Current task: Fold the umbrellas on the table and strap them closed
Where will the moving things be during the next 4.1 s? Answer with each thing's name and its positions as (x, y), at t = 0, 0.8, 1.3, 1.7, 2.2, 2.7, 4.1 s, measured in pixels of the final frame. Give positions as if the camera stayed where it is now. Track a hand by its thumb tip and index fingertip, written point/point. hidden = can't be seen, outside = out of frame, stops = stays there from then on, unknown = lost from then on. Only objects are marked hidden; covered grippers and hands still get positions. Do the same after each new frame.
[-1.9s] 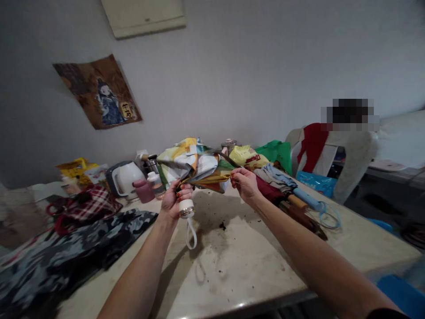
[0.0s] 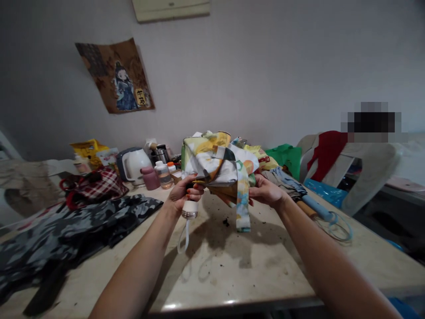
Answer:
yellow, green and white patterned folding umbrella: (214, 163) (214, 164) (207, 159) (205, 158) (202, 156) (208, 158) (213, 164)
left hand: (196, 177)/(196, 180) (195, 177)/(194, 179) (188, 174)/(185, 178) (186, 174)/(183, 178) (187, 174)/(187, 179) (192, 176)/(192, 180) (203, 176)/(201, 184)
right hand: (249, 193)/(244, 195) (246, 184)/(243, 182) (249, 170)/(253, 171) (240, 173)/(241, 173) (241, 168)/(234, 178) (236, 174)/(237, 176) (224, 190)/(223, 193)

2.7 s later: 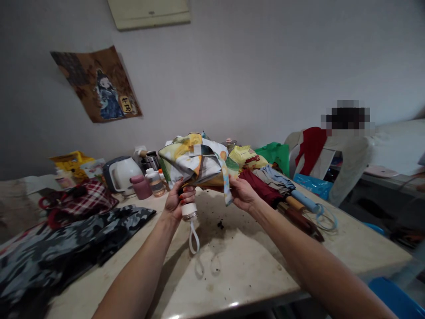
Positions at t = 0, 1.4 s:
left hand: (182, 181)/(183, 186) (194, 181)/(191, 189)
right hand: (225, 176)/(227, 178) (214, 193)/(215, 196)

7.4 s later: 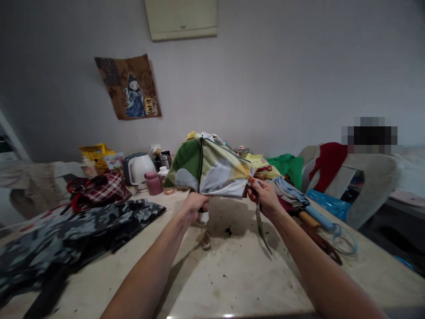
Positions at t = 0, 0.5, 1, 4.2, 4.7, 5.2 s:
yellow, green and white patterned folding umbrella: (206, 168) (210, 168) (209, 168) (245, 196) (253, 189) (229, 186)
left hand: (212, 198)/(207, 198) (216, 202)/(209, 201) (217, 202)/(209, 202) (262, 256)/(257, 249) (251, 223)/(241, 218) (239, 185)/(235, 179)
right hand: (251, 179)/(250, 187) (258, 175)/(260, 182) (260, 175)/(262, 182) unknown

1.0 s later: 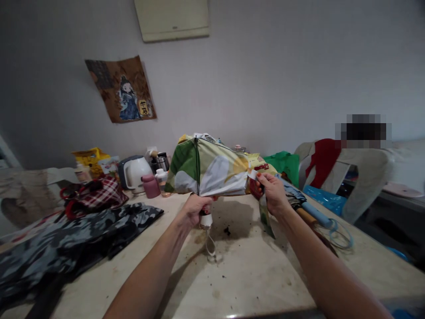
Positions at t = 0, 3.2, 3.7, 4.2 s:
yellow, green and white patterned folding umbrella: (205, 168) (241, 195) (249, 188) (224, 186)
left hand: (213, 203)/(206, 203) (260, 255)/(254, 248) (248, 222)/(238, 218) (233, 185)/(230, 179)

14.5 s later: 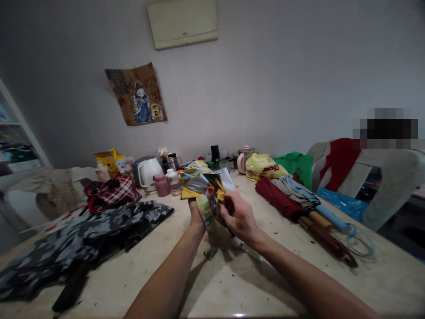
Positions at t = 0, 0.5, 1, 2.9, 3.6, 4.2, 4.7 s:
yellow, green and white patterned folding umbrella: (212, 195) (214, 200) (218, 201) (215, 197) (209, 197) (213, 199) (225, 204)
right hand: (222, 205)/(222, 202) (230, 204)/(229, 196) (224, 190)/(223, 188) (224, 236)/(225, 233) unknown

